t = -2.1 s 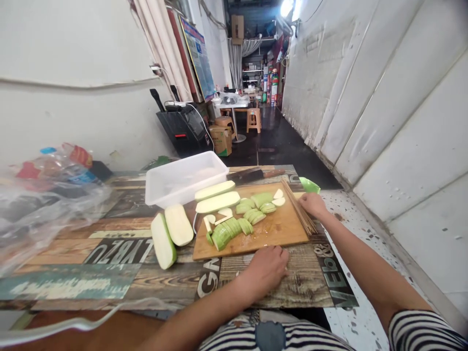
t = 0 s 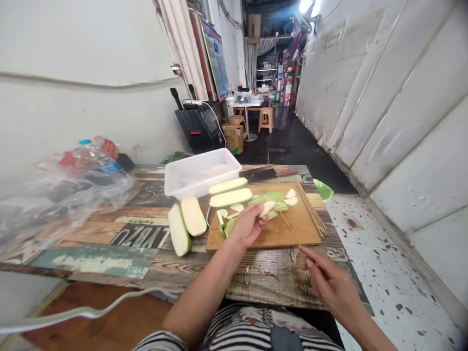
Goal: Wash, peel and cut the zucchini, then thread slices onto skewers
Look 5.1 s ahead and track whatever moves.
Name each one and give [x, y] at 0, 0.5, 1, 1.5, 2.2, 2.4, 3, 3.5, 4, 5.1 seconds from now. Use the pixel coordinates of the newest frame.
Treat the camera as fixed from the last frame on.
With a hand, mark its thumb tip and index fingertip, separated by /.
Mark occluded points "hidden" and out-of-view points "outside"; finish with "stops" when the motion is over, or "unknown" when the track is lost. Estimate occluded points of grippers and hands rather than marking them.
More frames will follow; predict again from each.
bamboo skewer: [294, 235] [285, 239] [286, 240] [286, 242] [288, 246] [288, 246] [289, 246] [288, 245] [288, 246] [282, 244]
right hand: [310, 264]/[299, 248] [300, 269]/[289, 249] [301, 268]/[290, 251] [299, 269]/[290, 251] [294, 255]/[290, 265] [294, 252]/[291, 262] [294, 260]/[286, 256] [294, 263]/[285, 256] [290, 258]/[281, 257] [284, 253]/[278, 252]

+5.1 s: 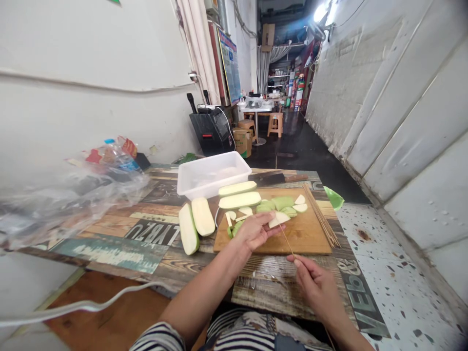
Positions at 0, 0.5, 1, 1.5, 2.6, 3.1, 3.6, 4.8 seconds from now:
bamboo skewer: [292, 252] [291, 250] [291, 250] [291, 250] [327, 240] [306, 251] [309, 255] [321, 256]
half-moon zucchini slice: [279, 218] [279, 218] [278, 218] hidden [318, 216] [300, 226] [309, 246] [321, 246]
right hand: [293, 261]/[287, 260] [294, 258]/[286, 256] [292, 257]/[285, 259] [292, 249]/[287, 255] [323, 244]/[315, 241] [307, 258]/[299, 260] [308, 258]/[302, 260] [322, 259]/[312, 257]

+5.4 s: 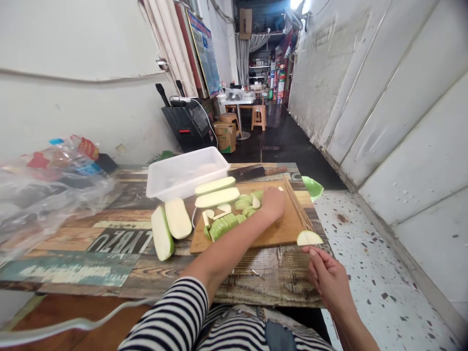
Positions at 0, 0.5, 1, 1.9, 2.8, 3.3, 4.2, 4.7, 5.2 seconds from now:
bamboo skewer: [309, 245] [316, 242] [311, 241] [277, 241] [276, 242] [277, 242] [274, 244] [274, 241] [275, 238]
half-moon zucchini slice: [309, 238] [316, 236] [311, 234] [278, 240] [276, 240] [277, 239] [273, 238] [273, 235] [275, 231]
half-moon zucchini slice: hidden hidden hidden [262, 203] [262, 206] [264, 210] [265, 214] [268, 220] [269, 218]
left hand: [282, 200]/[281, 201] [283, 207]/[289, 203] [280, 204]/[282, 207] [257, 203]/[258, 201] [258, 205]/[256, 204] [260, 205]/[263, 206] [262, 209]/[262, 210] [266, 216]/[270, 217] [273, 221]/[275, 223]
right hand: [310, 249]/[303, 249] [316, 247]/[309, 243] [311, 246]/[304, 243] [277, 253]/[272, 253] [276, 253]/[273, 253] [277, 251]/[272, 252] [272, 251]/[270, 253] [272, 245]/[269, 248] [273, 241]/[267, 244]

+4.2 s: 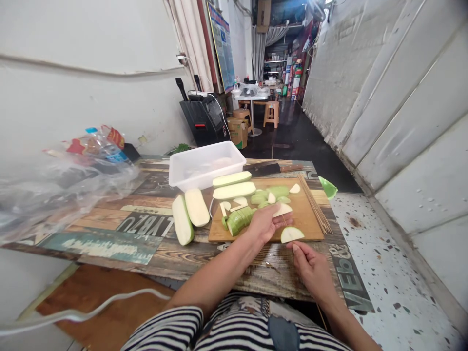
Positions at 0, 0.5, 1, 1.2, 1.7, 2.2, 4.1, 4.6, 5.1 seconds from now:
bamboo skewer: [292, 240] [293, 236] [294, 234] [291, 240] [297, 240] [297, 236] [333, 246] [345, 250] [340, 248]
half-moon zucchini slice: [292, 234] [292, 231] [294, 227] [289, 223] [295, 223] [296, 223] [333, 241] [345, 245] [340, 244]
half-moon zucchini slice: [283, 210] [287, 216] [287, 214] [282, 211] [288, 212] [292, 209] [328, 226] [340, 230] [335, 229]
left hand: [280, 204]/[281, 205] [284, 212]/[289, 213] [293, 217]/[295, 219] [289, 218]/[289, 220] [292, 221]/[298, 223] [296, 216]/[302, 215] [302, 195]/[304, 192] [299, 190]/[299, 189] unknown
right hand: [292, 246]/[287, 249] [292, 240]/[287, 243] [292, 237]/[285, 240] [291, 247]/[283, 245] [297, 247]/[290, 246] [300, 245]/[292, 247] [332, 253]/[323, 249] [344, 255]/[333, 253] [339, 255]/[329, 253]

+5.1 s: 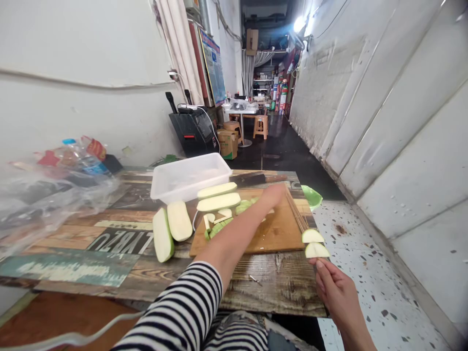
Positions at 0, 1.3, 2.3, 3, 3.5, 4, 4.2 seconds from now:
bamboo skewer: [317, 254] [273, 253] [275, 253] [273, 252] stops
half-moon zucchini slice: [317, 251] [276, 256] [277, 255] [274, 253] [273, 247] stops
half-moon zucchini slice: [312, 236] [269, 241] [271, 241] [268, 239] stops
right hand: [315, 262]/[308, 261] [276, 270]/[271, 272] [277, 265]/[271, 270] [273, 262]/[268, 266] [272, 258]/[269, 262] stops

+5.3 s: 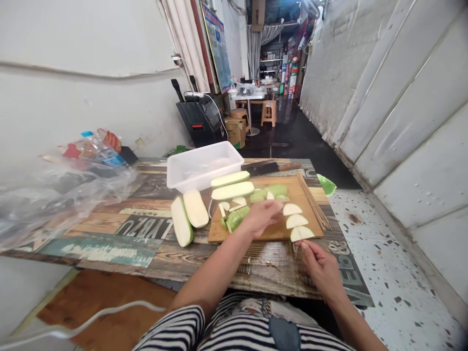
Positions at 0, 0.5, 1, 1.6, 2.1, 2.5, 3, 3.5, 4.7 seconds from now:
bamboo skewer: [301, 237] [304, 239] [328, 238] [326, 239] [325, 239] [328, 240] [326, 240] [317, 241] [302, 244]
half-moon zucchini slice: [302, 233] [305, 236] [329, 234] [327, 235] [326, 236] [329, 237] [327, 236] [318, 238] [305, 244]
half-moon zucchini slice: [296, 221] [299, 223] [325, 222] [322, 222] [321, 223] [324, 223] [323, 223] [313, 225] [297, 230]
half-moon zucchini slice: [292, 209] [294, 210] [321, 209] [318, 210] [317, 211] [320, 211] [319, 211] [307, 212] [290, 218]
left hand: [284, 204]/[286, 203] [290, 214]/[295, 208] [272, 199]/[275, 194] [284, 199]/[282, 197] [289, 202]/[288, 205] [287, 201]/[287, 203] [286, 202]/[287, 203] [287, 194]/[292, 193] [278, 194]/[283, 195]
right hand: [301, 245]/[295, 246] [306, 246]/[299, 247] [329, 245]/[322, 245] [326, 245]/[319, 246] [326, 245]/[319, 246] [328, 246]/[321, 247] [326, 247]/[320, 246] [318, 250]/[310, 251] [307, 256]/[299, 257]

